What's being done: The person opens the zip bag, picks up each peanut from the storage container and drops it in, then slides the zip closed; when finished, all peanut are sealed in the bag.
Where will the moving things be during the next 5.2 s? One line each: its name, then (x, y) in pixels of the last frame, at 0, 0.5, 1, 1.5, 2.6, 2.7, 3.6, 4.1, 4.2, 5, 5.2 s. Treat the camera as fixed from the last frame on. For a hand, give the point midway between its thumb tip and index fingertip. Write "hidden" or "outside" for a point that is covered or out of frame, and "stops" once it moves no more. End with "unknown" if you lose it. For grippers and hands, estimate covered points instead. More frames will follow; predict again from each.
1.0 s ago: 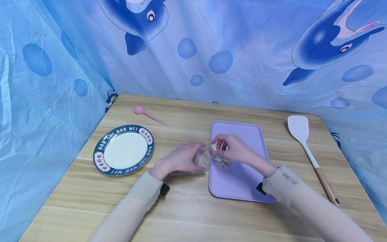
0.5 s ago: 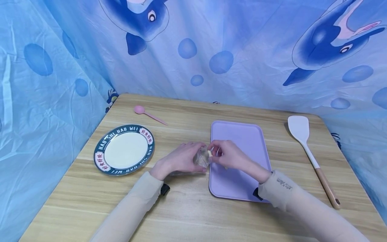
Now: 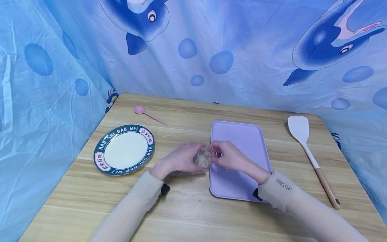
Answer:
peanut in shell: (227, 161) (227, 161) (227, 161) (227, 161) (227, 160) (227, 160) (221, 152) (213, 156) (211, 156) hidden hidden
right hand: (205, 158) (207, 157) (220, 149) (225, 159) (225, 164) (225, 164) (220, 155) (211, 157) (210, 158) (206, 162) (206, 162)

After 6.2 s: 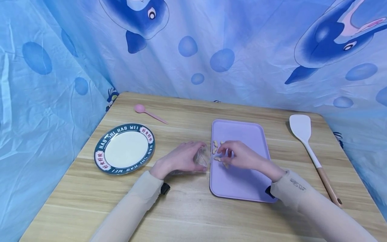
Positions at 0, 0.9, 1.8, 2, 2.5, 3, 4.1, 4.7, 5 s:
peanut in shell: (226, 165) (225, 163) (224, 163) (225, 164) (226, 159) (220, 153) hidden hidden hidden
right hand: (217, 158) (222, 166) (223, 167) (224, 168) (226, 163) (220, 156) (207, 159) (208, 161) (211, 156)

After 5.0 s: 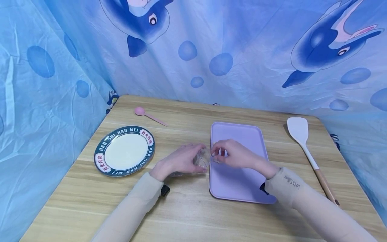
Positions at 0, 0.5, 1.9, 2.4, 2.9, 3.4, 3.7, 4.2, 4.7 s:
peanut in shell: (221, 146) (221, 146) (222, 146) (223, 146) (223, 147) (214, 154) (209, 156) hidden hidden
right hand: (211, 158) (220, 145) (218, 149) (220, 150) (219, 149) (211, 156) (207, 159) stops

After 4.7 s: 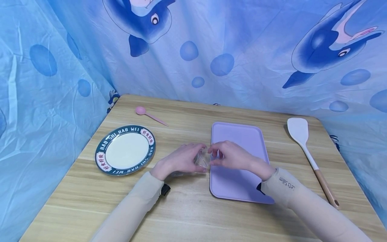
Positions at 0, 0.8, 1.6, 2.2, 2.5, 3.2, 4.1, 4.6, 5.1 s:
peanut in shell: (218, 161) (218, 161) (218, 160) (218, 161) (218, 160) (218, 154) (210, 159) hidden hidden
right hand: (206, 161) (213, 157) (215, 162) (214, 163) (214, 164) (216, 159) (207, 162) stops

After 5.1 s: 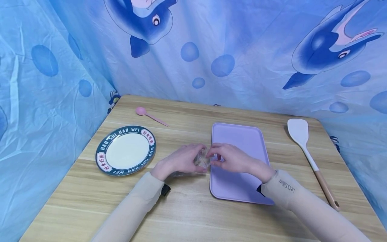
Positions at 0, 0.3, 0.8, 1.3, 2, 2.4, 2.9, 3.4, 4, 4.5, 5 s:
peanut in shell: (215, 146) (215, 146) (215, 146) (215, 146) (215, 145) (215, 145) (215, 145) (216, 143) (220, 142) (212, 151) (207, 157)
right hand: (206, 163) (207, 162) (211, 153) (215, 147) (212, 146) (211, 146) (211, 147) (213, 144) (216, 145) (209, 153) (204, 160)

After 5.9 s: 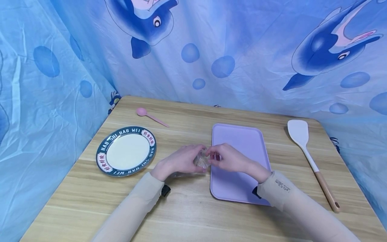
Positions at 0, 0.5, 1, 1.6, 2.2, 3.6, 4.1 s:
right hand: (204, 161) (207, 157) (214, 151) (211, 156) (211, 157) (212, 153) (207, 159)

